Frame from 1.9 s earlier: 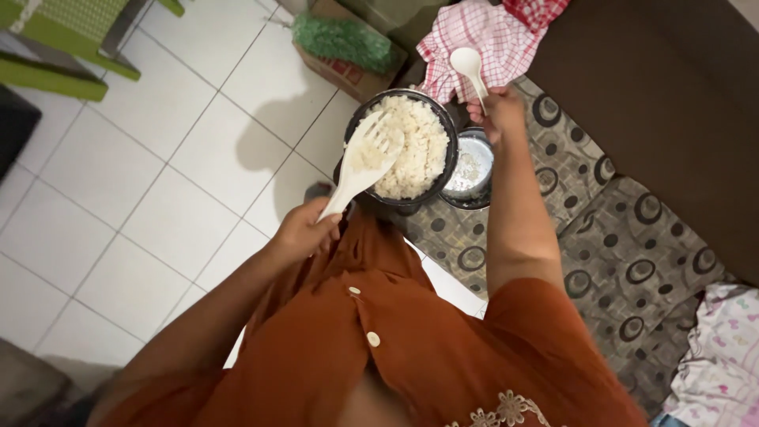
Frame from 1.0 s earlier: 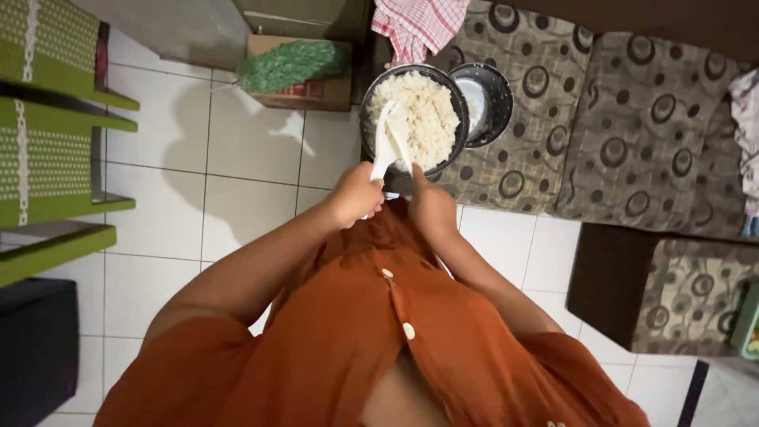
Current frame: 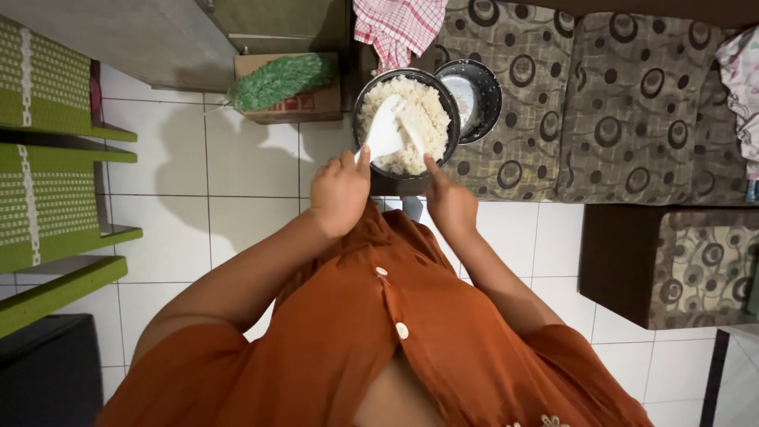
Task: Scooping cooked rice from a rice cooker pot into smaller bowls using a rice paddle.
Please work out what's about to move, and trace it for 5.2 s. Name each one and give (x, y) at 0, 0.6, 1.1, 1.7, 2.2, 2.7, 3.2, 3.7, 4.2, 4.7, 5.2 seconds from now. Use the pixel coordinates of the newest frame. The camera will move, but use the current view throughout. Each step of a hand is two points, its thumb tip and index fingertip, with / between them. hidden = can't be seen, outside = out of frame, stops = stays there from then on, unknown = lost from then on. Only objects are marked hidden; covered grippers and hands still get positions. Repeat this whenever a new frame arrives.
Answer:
white slotted spatula: (378, 136) (375, 135) (380, 139) (381, 146) (377, 146) (373, 141) (366, 142) (365, 140) (370, 152) (348, 139) (441, 110)
white rice paddle: (415, 136) (419, 148) (445, 132) (439, 134) (427, 142) (418, 157) (419, 139) (403, 160) (411, 144) (427, 128) (433, 138)
left hand: (354, 176)/(364, 147) (352, 169)/(363, 148) (351, 178)/(365, 155) (348, 185)/(361, 163) (341, 185)/(357, 164) (357, 182)/(358, 167) (354, 182)/(360, 174) (356, 179)/(362, 172) (362, 190)/(367, 179) (354, 185)/(356, 170) (476, 142)/(474, 140)
right hand: (433, 185)/(426, 158) (451, 186)/(435, 165) (473, 168)/(461, 147) (462, 165)/(454, 144) (441, 175)/(439, 153) (433, 197)/(434, 172) (429, 186)/(430, 161) (422, 197)/(419, 175) (431, 185)/(429, 159) (441, 165)/(436, 142) (494, 139)/(478, 141)

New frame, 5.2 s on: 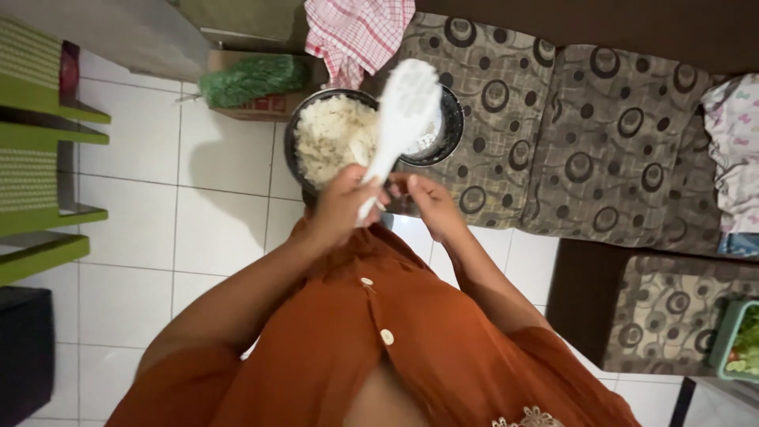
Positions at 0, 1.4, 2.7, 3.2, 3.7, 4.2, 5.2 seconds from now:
white slotted spatula: (395, 133) (406, 136) (406, 136) (420, 141) hidden hidden outside
empty black rice cooker pot: (435, 126) (435, 126) (435, 126) (435, 132) hidden hidden outside
left hand: (377, 185)/(379, 181) (362, 196)/(361, 181) (331, 213)/(329, 198) (299, 241)/(297, 225) (133, 299)/(138, 282) outside outside
right hand: (407, 180)/(396, 179) (458, 145)/(466, 146) (441, 120)/(445, 110) (466, 140)/(472, 138) unknown

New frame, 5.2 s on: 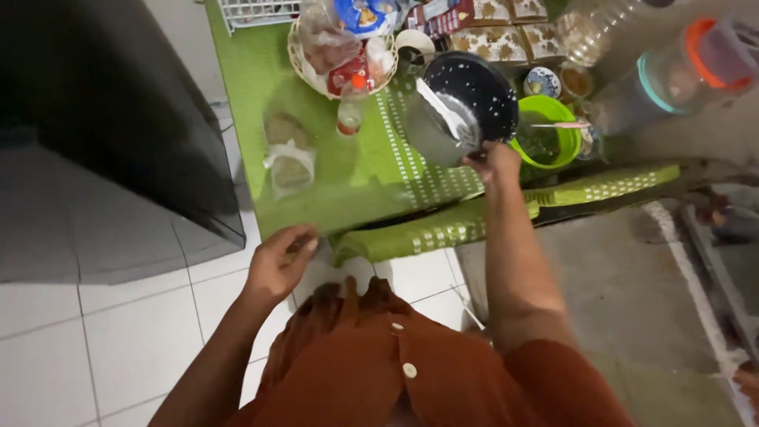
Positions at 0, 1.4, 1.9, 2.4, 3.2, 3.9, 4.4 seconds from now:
white slotted spatula: (447, 116) (464, 104) hidden hidden hidden hidden hidden
left hand: (312, 246)/(312, 230) (402, 267)/(412, 259) outside outside outside outside outside
right hand: (486, 140)/(484, 138) (492, 188)/(493, 189) outside outside outside outside outside

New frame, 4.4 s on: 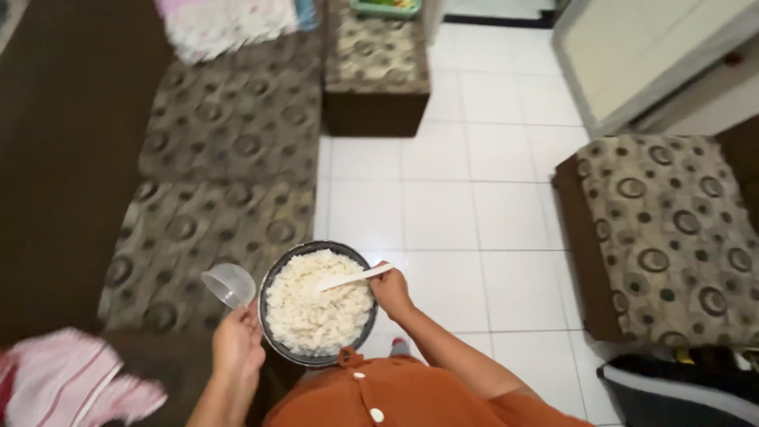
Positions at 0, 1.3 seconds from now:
white rice paddle: (350, 279) outside
dark pot full of rice: (318, 302) outside
clear plastic measuring cup: (230, 286) outside
left hand: (243, 307)/(256, 301) outside
right hand: (371, 277)/(370, 278) outside

